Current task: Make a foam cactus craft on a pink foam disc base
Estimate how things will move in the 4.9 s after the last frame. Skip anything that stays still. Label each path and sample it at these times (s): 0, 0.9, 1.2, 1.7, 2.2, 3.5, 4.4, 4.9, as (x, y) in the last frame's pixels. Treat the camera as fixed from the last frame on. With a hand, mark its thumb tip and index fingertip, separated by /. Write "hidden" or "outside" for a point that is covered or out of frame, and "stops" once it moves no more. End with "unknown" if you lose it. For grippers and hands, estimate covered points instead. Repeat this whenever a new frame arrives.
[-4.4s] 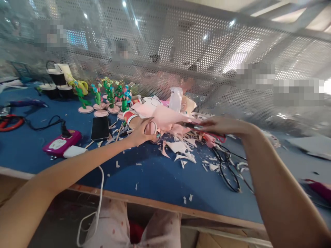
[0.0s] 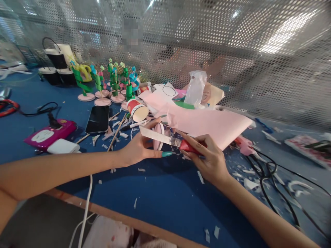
red utility knife: (176, 142) (181, 137) (192, 135) (178, 141) (179, 141) (178, 137) (177, 141) (178, 145)
left hand: (166, 155)/(165, 119) (168, 158)/(167, 125) (165, 154)/(160, 118) (165, 146)/(158, 116) (163, 144)/(159, 114) (166, 144)/(165, 122) (168, 152)/(168, 131) (170, 156)/(170, 139)
right hand: (185, 149)/(182, 132) (190, 146)/(187, 132) (204, 139)/(192, 147) (182, 147)/(177, 132) (183, 146)/(174, 135) (188, 146)/(175, 137) (186, 148)/(171, 141) (186, 150)/(169, 141)

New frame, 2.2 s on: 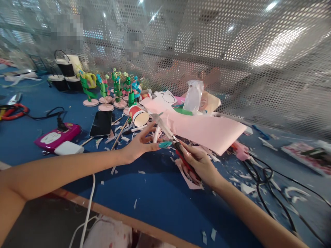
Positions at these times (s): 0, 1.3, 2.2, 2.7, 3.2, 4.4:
pink foam disc base: (157, 134) (157, 137) (159, 143) (160, 145) stops
red utility knife: (177, 145) (176, 141) (175, 144) (175, 148) (175, 148) (184, 134)
left hand: (162, 147)/(159, 120) (165, 147)/(164, 127) (167, 155)/(167, 136) (168, 159)/(169, 143) (168, 158)/(166, 139) (167, 166)/(165, 131)
right hand: (181, 150)/(173, 140) (185, 149)/(174, 142) (183, 151)/(170, 145) (183, 153)/(169, 145) (186, 152)/(173, 152) (171, 153)/(169, 156)

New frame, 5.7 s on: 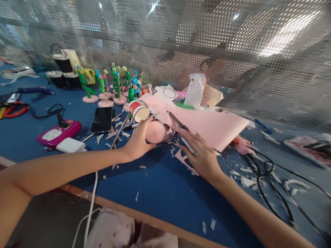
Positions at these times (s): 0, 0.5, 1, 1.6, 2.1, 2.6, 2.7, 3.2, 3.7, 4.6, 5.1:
pink foam disc base: (156, 132) (164, 136) (164, 141) (158, 136) (157, 138) (157, 138) (157, 138) (157, 138) (157, 138) (157, 138) (158, 141)
red utility knife: (182, 127) (182, 127) (182, 127) (182, 127) (182, 127) (182, 127) (188, 131) (189, 115) (164, 87) (185, 103) (185, 103)
large pink foam sheet: (209, 126) (209, 126) (209, 126) (209, 126) (209, 126) (209, 126) (204, 127) (203, 124) (201, 106) (211, 102) (211, 102)
red and white paper cup: (140, 112) (140, 112) (140, 112) (140, 112) (140, 112) (140, 112) (140, 112) (139, 113) (134, 110) (115, 106) (115, 107)
long wooden stick: (119, 132) (119, 132) (119, 132) (119, 132) (129, 148) (122, 148) (120, 148) (119, 147) (127, 148) stops
left hand: (157, 144)/(156, 118) (165, 152)/(162, 124) (164, 155)/(161, 128) (152, 137)/(153, 123) (125, 130)/(129, 117) unknown
right hand: (182, 144)/(179, 132) (191, 147)/(186, 151) (162, 212)/(177, 229) (192, 136)/(193, 142) (194, 135)/(200, 132) (187, 137)/(198, 127) (185, 138)/(189, 127) (190, 128)/(192, 128) (173, 96)/(175, 94) (175, 143)/(177, 126) (168, 142)/(162, 130)

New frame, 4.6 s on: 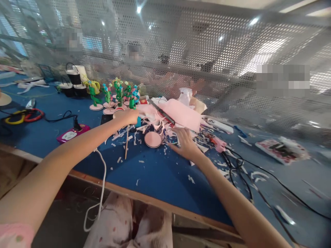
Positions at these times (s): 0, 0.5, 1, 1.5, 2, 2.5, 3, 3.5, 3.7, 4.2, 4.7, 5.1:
pink foam disc base: (153, 139) (154, 142) (156, 145) (160, 141) (163, 140) (159, 141) (162, 132) (163, 136) stops
green foam cactus on a stick: hidden hidden (140, 94) (165, 110) (161, 117) (157, 118) (154, 119) (156, 118) (158, 118) (157, 113) (160, 119) (157, 115)
pink hot glue gun: (218, 143) (218, 143) (218, 143) (218, 143) (218, 143) (218, 143) (218, 143) (215, 137) (219, 137) (193, 125) (192, 128) (190, 128)
left hand: (134, 123)/(138, 121) (139, 119)/(140, 119) (138, 99)/(139, 90) (163, 116)/(166, 108) (162, 125)/(162, 112) (160, 123)/(158, 114) (156, 123)/(155, 115) (159, 125)/(156, 119) (163, 127)/(159, 123) (162, 120)/(157, 117) (164, 126)/(159, 125) (162, 122)/(156, 119)
right hand: (167, 142)/(169, 130) (162, 142)/(158, 133) (157, 154)/(154, 142) (154, 147)/(159, 137) (159, 146)/(165, 133) (157, 146)/(157, 139) (162, 136)/(162, 128) (207, 134)/(228, 141) (213, 135)/(223, 141) (183, 129)/(190, 130) (184, 132)/(191, 134) (184, 134)/(189, 131)

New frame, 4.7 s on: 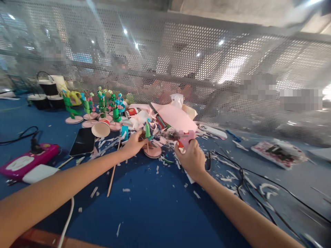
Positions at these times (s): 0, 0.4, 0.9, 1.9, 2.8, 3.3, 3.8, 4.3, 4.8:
green foam cactus on a stick: (147, 130) (142, 126) (141, 129) (142, 124) (146, 122) (149, 124) (151, 126) (154, 129) (156, 130)
pink hot glue gun: (184, 138) (182, 138) (177, 140) (177, 141) (179, 141) stops
left hand: (153, 138)/(147, 137) (149, 134)/(143, 129) (150, 136)/(144, 133) (149, 131)/(145, 129) (152, 130)/(148, 129) (153, 132)/(150, 131) (155, 135)/(151, 133) (157, 137)/(154, 135) (157, 140)/(156, 136)
right hand: (176, 143)/(184, 144) (177, 146)/(181, 141) (178, 149)/(179, 145) (180, 149)/(179, 146) (176, 148)/(180, 144) (181, 149)/(179, 147) (181, 149)/(180, 146) (177, 148)/(181, 146) (176, 148)/(181, 146)

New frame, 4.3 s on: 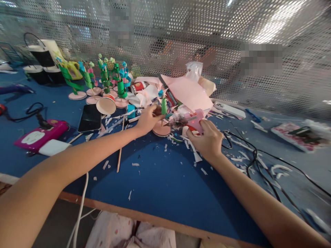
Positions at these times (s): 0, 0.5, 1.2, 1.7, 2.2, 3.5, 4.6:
pink hot glue gun: (194, 121) (194, 120) (192, 120) (192, 119) (187, 117) (190, 118) (192, 122)

